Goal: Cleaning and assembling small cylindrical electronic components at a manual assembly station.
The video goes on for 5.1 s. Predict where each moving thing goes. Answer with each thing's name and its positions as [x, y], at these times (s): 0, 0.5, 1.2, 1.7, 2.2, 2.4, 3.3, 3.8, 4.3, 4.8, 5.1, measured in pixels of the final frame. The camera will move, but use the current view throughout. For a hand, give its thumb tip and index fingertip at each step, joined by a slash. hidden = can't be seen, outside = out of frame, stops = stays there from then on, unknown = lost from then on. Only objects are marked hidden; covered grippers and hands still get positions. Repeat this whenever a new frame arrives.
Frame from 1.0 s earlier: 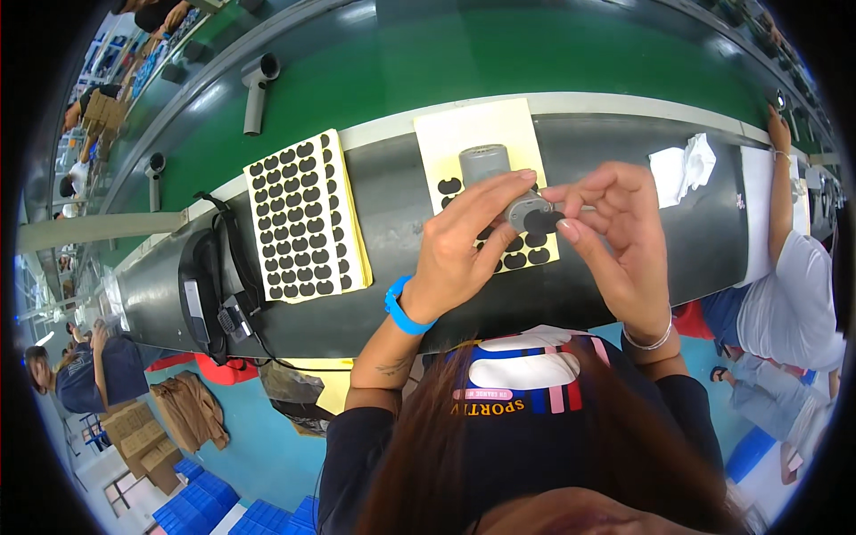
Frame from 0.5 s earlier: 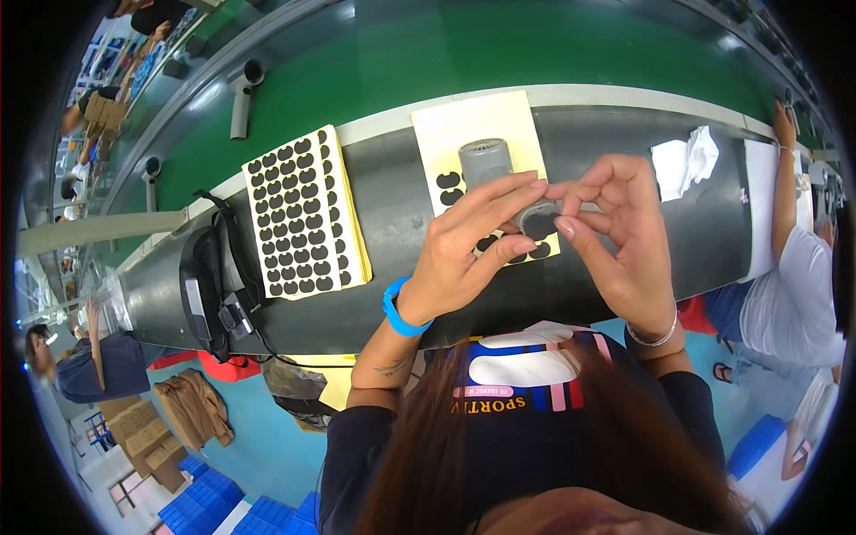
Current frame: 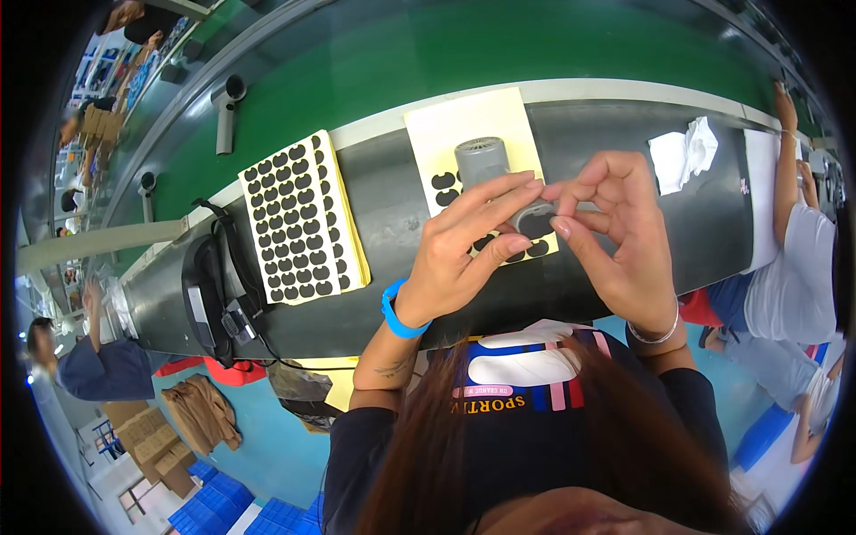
gray hair dryer housing: [496, 182] [503, 179] [524, 174] [492, 185] [468, 185] [467, 171] outside stops
black oval sticker: [536, 223] [536, 224] [548, 222] [509, 210] [501, 211] [502, 197] hidden hidden hidden hidden hidden
left hand: [527, 239]/[534, 191] [527, 238]/[535, 193] [534, 236]/[547, 195] [498, 221]/[510, 185] [481, 192]/[502, 191] [473, 179]/[501, 175] [488, 228]/[463, 157] [494, 233]/[458, 162] [482, 233]/[447, 163] [465, 236]/[436, 165] unknown
right hand: [562, 221]/[580, 175] [562, 223]/[579, 175] [574, 219]/[589, 176] [523, 211]/[506, 166] [513, 200]/[484, 176] [520, 194]/[486, 167] [558, 74]/[534, 50] [534, 169]/[535, 155] [515, 169]/[515, 159] [500, 177]/[500, 161] [502, 172]/[504, 169]

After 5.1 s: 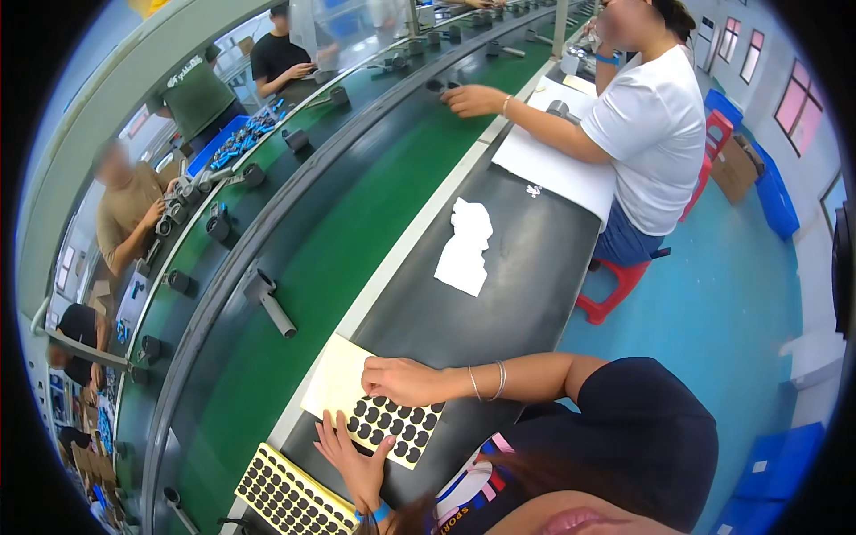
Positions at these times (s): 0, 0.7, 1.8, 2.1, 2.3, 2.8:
black oval sticker: hidden [357, 357] [357, 371] [359, 378] [359, 379] hidden
right hand: [376, 391]/[374, 389] [369, 356]/[365, 350] [369, 366]/[371, 362] [371, 372]/[372, 368] [371, 373]/[370, 368] [395, 279]/[392, 276]

